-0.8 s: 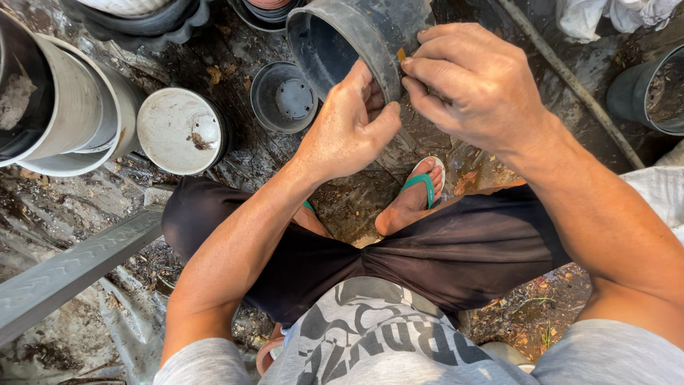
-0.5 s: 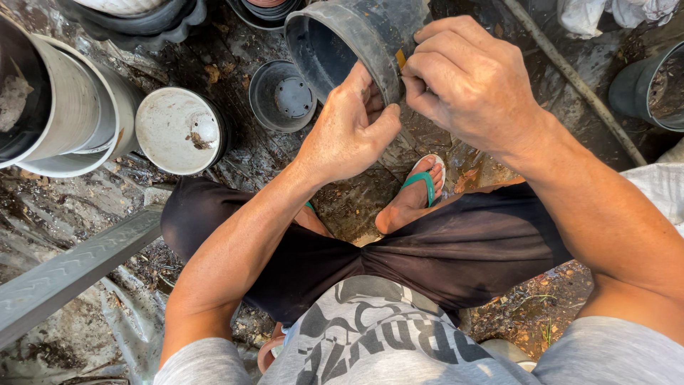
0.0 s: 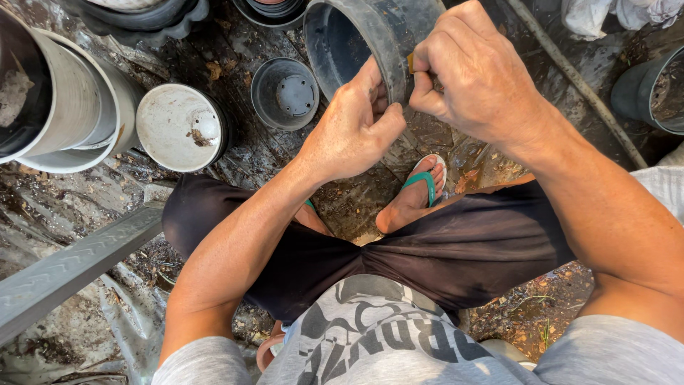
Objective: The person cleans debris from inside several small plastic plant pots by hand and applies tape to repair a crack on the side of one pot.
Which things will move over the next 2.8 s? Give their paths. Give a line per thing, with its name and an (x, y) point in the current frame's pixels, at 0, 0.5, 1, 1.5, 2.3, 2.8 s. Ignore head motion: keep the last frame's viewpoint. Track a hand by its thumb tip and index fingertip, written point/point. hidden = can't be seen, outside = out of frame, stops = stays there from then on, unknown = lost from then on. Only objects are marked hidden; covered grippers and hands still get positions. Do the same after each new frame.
dark gray plastic plant pot: (372, 41) (381, 46) (382, 53) (385, 52) (403, 61) (410, 66)
small piece of orange tape: (410, 62) (422, 63) (435, 71) (415, 83) (408, 87) (409, 91)
left hand: (398, 109)/(410, 66) (385, 111)/(392, 35) (371, 96)/(392, 27) (409, 92)/(407, 84) (403, 90)/(410, 91) (404, 95)/(414, 91)
right hand: (424, 79)/(431, 67) (443, 70)/(452, 59) (447, 68)/(446, 67) (422, 91)/(431, 78) (418, 98)/(425, 87) (417, 98)/(423, 87)

